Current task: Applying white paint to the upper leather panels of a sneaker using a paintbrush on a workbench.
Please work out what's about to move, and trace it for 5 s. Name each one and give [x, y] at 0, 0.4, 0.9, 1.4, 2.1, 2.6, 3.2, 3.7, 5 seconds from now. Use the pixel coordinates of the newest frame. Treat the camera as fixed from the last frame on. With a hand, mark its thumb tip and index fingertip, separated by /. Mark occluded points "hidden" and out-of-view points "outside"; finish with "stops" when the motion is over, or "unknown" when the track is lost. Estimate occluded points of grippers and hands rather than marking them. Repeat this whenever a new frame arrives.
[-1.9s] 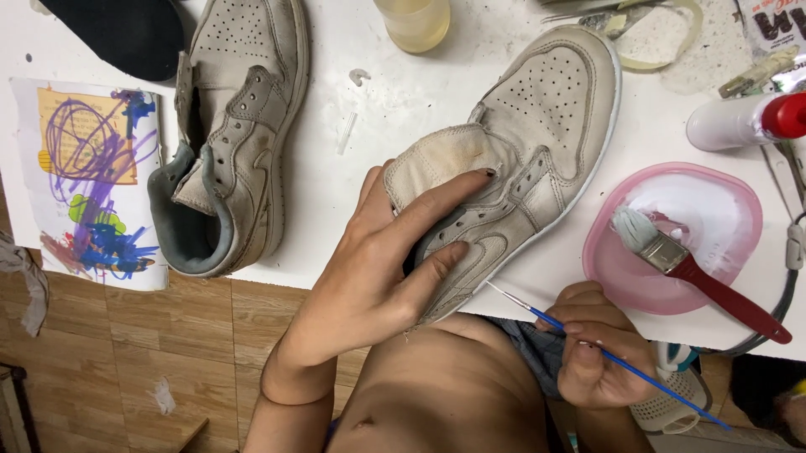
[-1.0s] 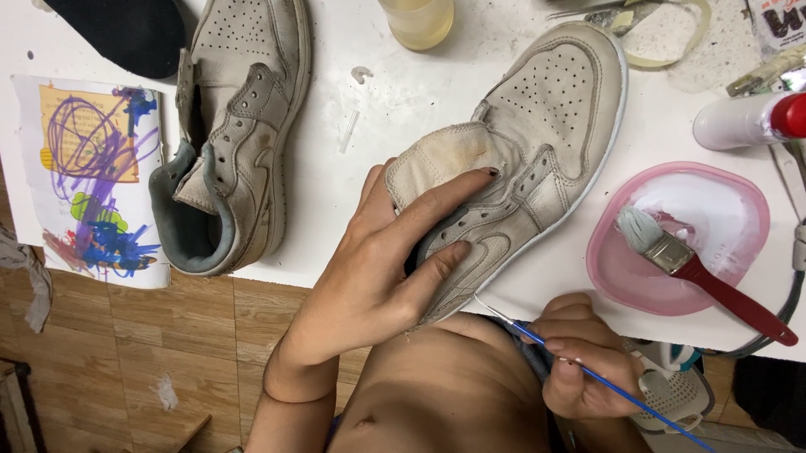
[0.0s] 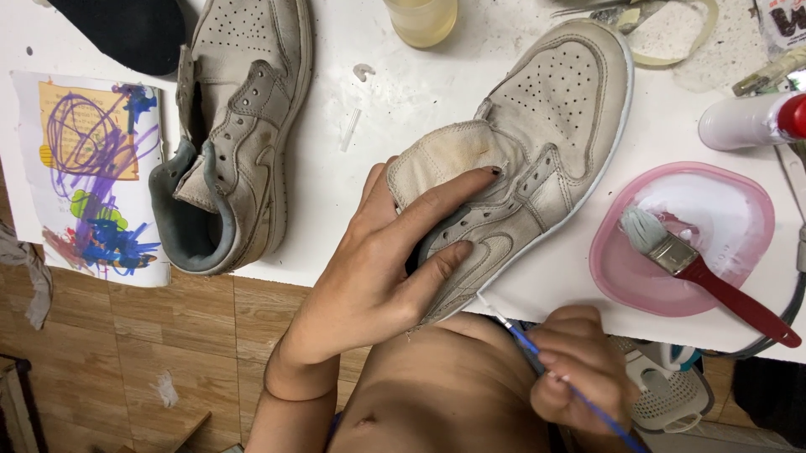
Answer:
thin blue paintbrush: [568, 383] [574, 380] outside outside [702, 335] [645, 356] [637, 355] [638, 355] [614, 365]
right hand: [550, 375]/[552, 357] [560, 374]/[559, 356] outside/[785, 343] outside [671, 318]/[650, 304] [627, 336]/[619, 318] [626, 338]/[620, 321] [621, 338]/[614, 321] [594, 347]/[594, 332]

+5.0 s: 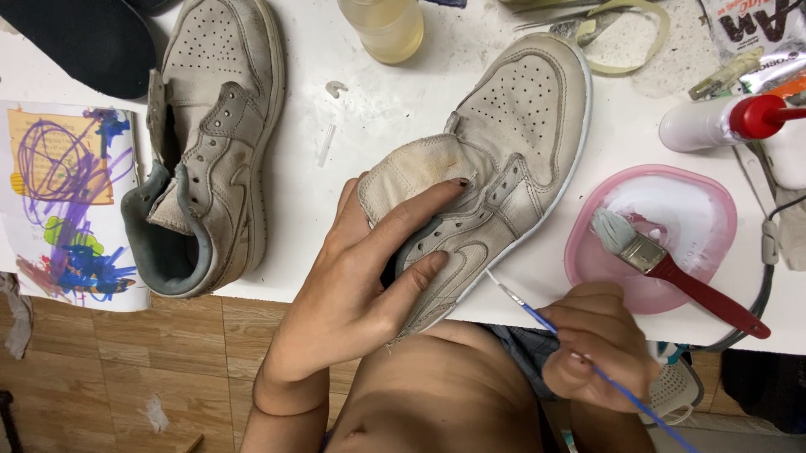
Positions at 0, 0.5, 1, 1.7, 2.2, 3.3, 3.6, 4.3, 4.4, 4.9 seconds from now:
thin blue paintbrush: [592, 366] [584, 370] [599, 363] [589, 362] [610, 354] [588, 365] [592, 363] [590, 368] [598, 361] [580, 369]
right hand: [572, 350]/[572, 335] [565, 356]/[566, 338] [581, 344]/[579, 331] [580, 345]/[580, 336] [594, 341]/[587, 327] [569, 348]/[572, 337] [574, 351]/[574, 338] [575, 354]/[571, 339] [580, 348]/[573, 334] [568, 355]/[562, 342]

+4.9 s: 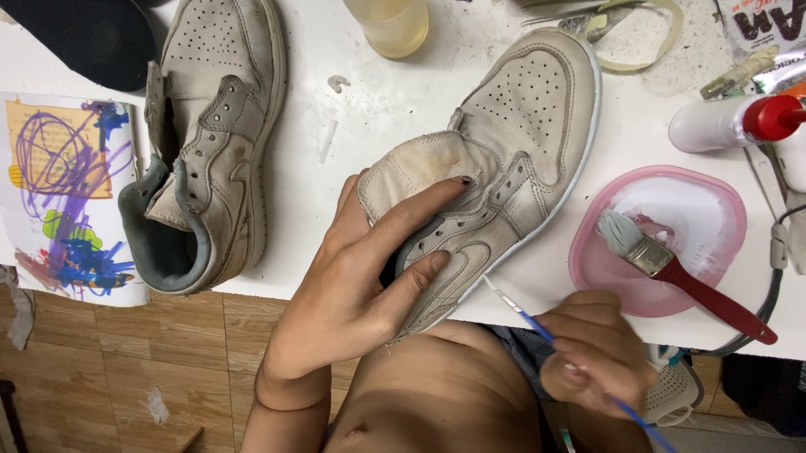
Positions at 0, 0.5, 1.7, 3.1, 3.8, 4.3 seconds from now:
thin blue paintbrush: [583, 372] [584, 372] [600, 366] [591, 365] [607, 354] [613, 358]
right hand: [572, 358]/[565, 345] [570, 346]/[570, 339] [578, 348]/[576, 334] [582, 343]/[583, 335] [595, 349]/[593, 331] [593, 346]/[593, 335]

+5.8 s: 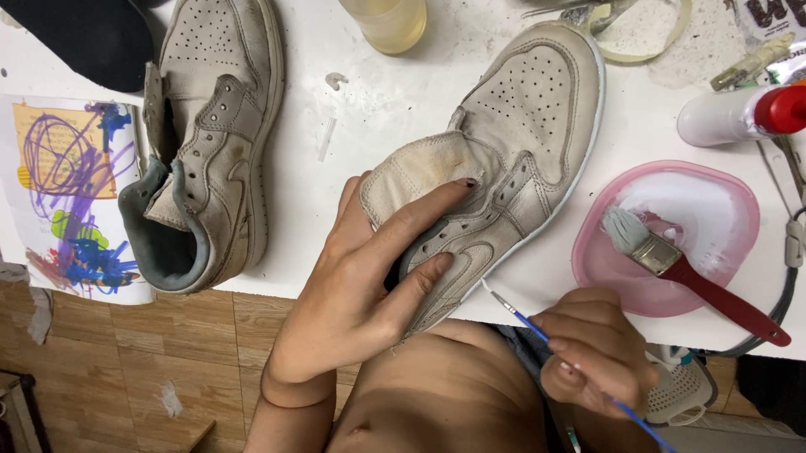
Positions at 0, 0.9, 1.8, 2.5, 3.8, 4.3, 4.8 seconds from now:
thin blue paintbrush: [584, 375] [803, 393] [659, 393] [574, 374] outside outside [771, 378]
beige leather sneaker: [492, 180] [488, 183] [485, 184] [490, 178] [492, 218] [482, 211] [478, 204]
left hand: [440, 255]/[460, 187] [443, 257]/[459, 190] [437, 257]/[457, 188] [440, 254]/[461, 186] [453, 280]/[478, 203] [444, 274]/[466, 194] [436, 261]/[462, 183]
right hand: [564, 361]/[565, 345] [789, 354]/[773, 352] [688, 408]/[648, 381] [567, 374]/[561, 352] outside unknown

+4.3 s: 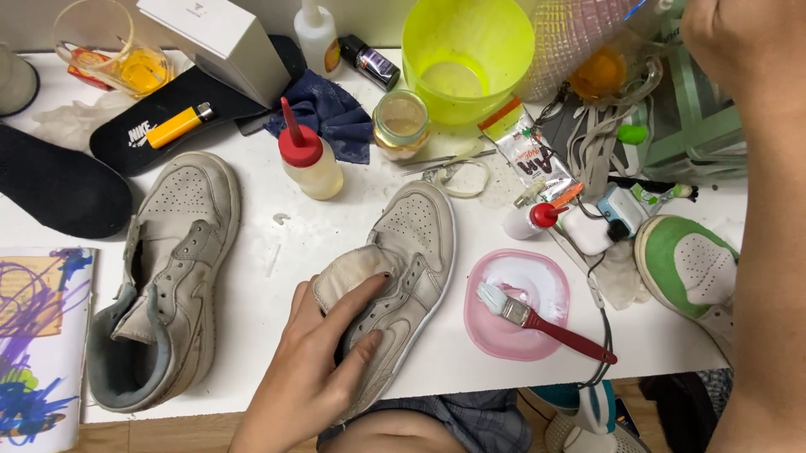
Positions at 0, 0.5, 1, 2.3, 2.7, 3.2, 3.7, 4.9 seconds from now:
thin blue paintbrush: [665, 331] [590, 370] [526, 403] [481, 421] [491, 424] [476, 427] [476, 426] [622, 372]
beige leather sneaker: [394, 287] [390, 282] [395, 273] stops

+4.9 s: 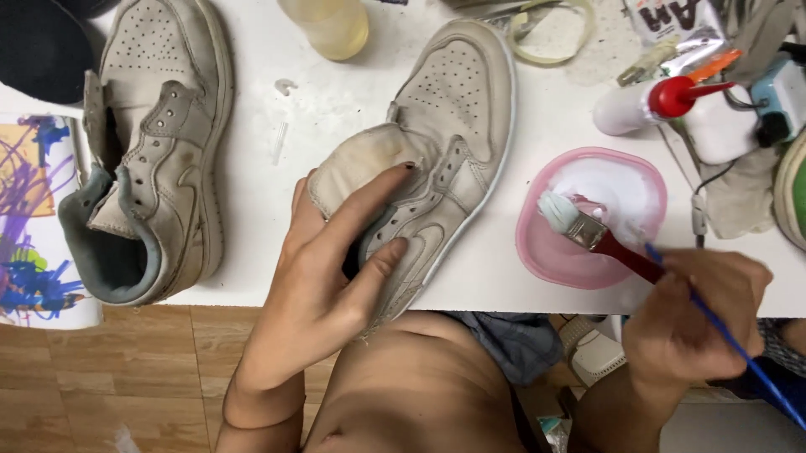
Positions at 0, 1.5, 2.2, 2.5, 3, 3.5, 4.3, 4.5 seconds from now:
thin blue paintbrush: [718, 325] [529, 351] [520, 373] [519, 364] [521, 362] [502, 376] [520, 366] [604, 360]
left hand: [397, 241]/[402, 170] [385, 242]/[388, 168] stops
right hand: [675, 269]/[669, 273] [487, 340]/[482, 328] [472, 353]/[468, 340] [482, 349]/[478, 337] [482, 345]/[479, 334] [459, 361]/[454, 348] [487, 347]/[483, 335] [621, 341]/[607, 336]

